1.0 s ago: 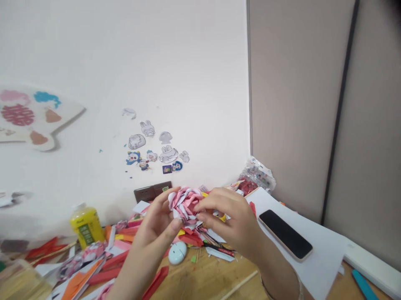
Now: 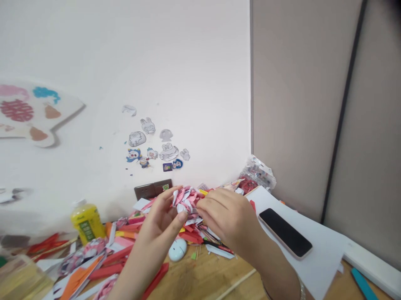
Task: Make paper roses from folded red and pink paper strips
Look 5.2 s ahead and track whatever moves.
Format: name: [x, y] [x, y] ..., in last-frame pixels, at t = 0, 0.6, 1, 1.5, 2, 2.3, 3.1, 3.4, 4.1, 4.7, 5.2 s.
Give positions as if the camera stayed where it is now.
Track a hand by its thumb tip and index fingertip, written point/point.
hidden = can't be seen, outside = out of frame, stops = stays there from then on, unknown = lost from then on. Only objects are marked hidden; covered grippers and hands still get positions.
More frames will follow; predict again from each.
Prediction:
pink and white paper rose: [187, 203] [187, 203] [187, 203] [186, 202] [185, 202] [186, 203] [186, 203] [185, 202] [180, 205] [176, 214] [179, 209]
left hand: [185, 207]/[182, 188] [188, 209]/[184, 189] [188, 208]/[183, 188] [187, 208]/[182, 189] [188, 208]/[183, 189] [189, 210]/[184, 190] [188, 208]/[184, 191] [188, 207]/[184, 192] [174, 195]/[186, 190] [174, 202]/[181, 200] [172, 204]/[177, 192]
right hand: [201, 207]/[199, 216] [199, 210]/[200, 218] [201, 208]/[200, 218] [199, 208]/[197, 215] [194, 211]/[197, 216] [193, 215]/[198, 219] [188, 215]/[197, 215] [186, 224]/[196, 214] [195, 212]/[197, 217] [184, 221]/[190, 222] [194, 212]/[189, 214]

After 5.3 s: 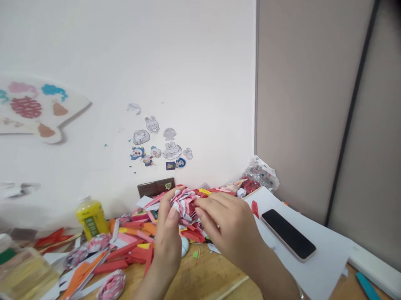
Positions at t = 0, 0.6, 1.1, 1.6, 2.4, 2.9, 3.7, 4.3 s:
right hand: [199, 209]/[193, 210] [198, 213]/[193, 218] [197, 216]/[197, 221] [197, 216]/[195, 220] [195, 224]/[193, 236] [196, 219]/[199, 234] [196, 218]/[199, 232] [202, 215]/[196, 221]

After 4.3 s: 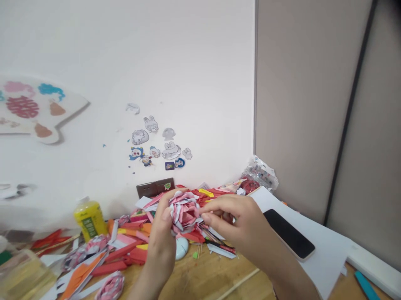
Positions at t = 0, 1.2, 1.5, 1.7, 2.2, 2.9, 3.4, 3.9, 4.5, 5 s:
left hand: [171, 202]/[182, 193] [174, 210]/[183, 195] [176, 207]/[183, 194] [178, 206]/[185, 194] [181, 208]/[188, 196] [177, 206]/[185, 193] [179, 207]/[185, 195] [176, 207]/[184, 193] [173, 210]/[182, 191] [171, 209]/[180, 193]
right hand: [202, 215]/[196, 221] [201, 213]/[192, 218] [198, 216]/[193, 222] [199, 213]/[195, 221] [197, 208]/[197, 220] [201, 211]/[198, 212] [201, 209]/[197, 217] [199, 208]/[192, 212] [198, 212]/[195, 214] [198, 209]/[197, 218]

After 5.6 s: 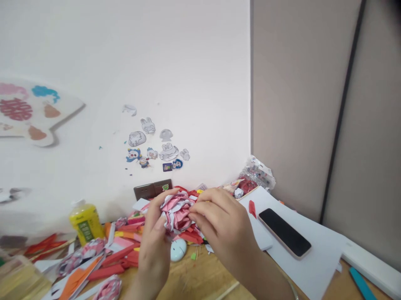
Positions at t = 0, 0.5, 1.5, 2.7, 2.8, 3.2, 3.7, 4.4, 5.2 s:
left hand: [168, 210]/[174, 192] [169, 212]/[177, 195] [172, 218]/[178, 202] [167, 218]/[176, 202] [168, 216]/[177, 200] [169, 207]/[170, 192] [163, 199]/[168, 193] [167, 200]/[170, 189] [171, 201]/[169, 199]
right hand: [194, 207]/[188, 214] [200, 202]/[194, 206] [201, 201]/[196, 210] [200, 203]/[192, 213] [200, 203]/[192, 212] [201, 202]/[195, 207] [189, 221]/[179, 205] [185, 222]/[180, 197] [184, 224]/[179, 193]

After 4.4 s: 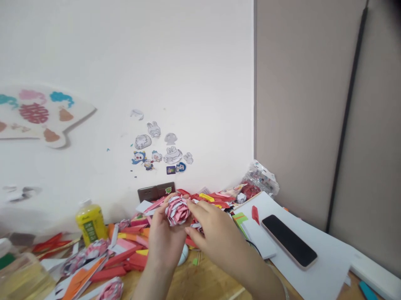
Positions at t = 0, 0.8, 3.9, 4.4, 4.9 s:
pink and white paper rose: [177, 211] [175, 211] outside stops
left hand: [171, 203]/[174, 191] [175, 203]/[173, 201] unknown
right hand: [189, 225]/[184, 200] [188, 227]/[183, 196] outside outside outside

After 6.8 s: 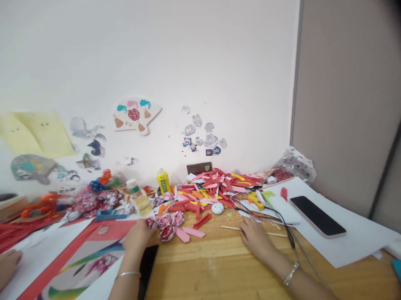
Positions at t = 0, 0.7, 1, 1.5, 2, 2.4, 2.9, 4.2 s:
red and white paper rose: hidden [229, 231] [230, 237] [227, 229] [229, 231] [231, 234] [232, 237] [234, 240]
right hand: [244, 229]/[241, 233] [234, 231]/[230, 222] [234, 233]/[228, 225] [238, 231]/[234, 225] [235, 234]/[231, 235] [237, 232]/[233, 236] [234, 239]/[238, 242] [238, 246]/[237, 243]

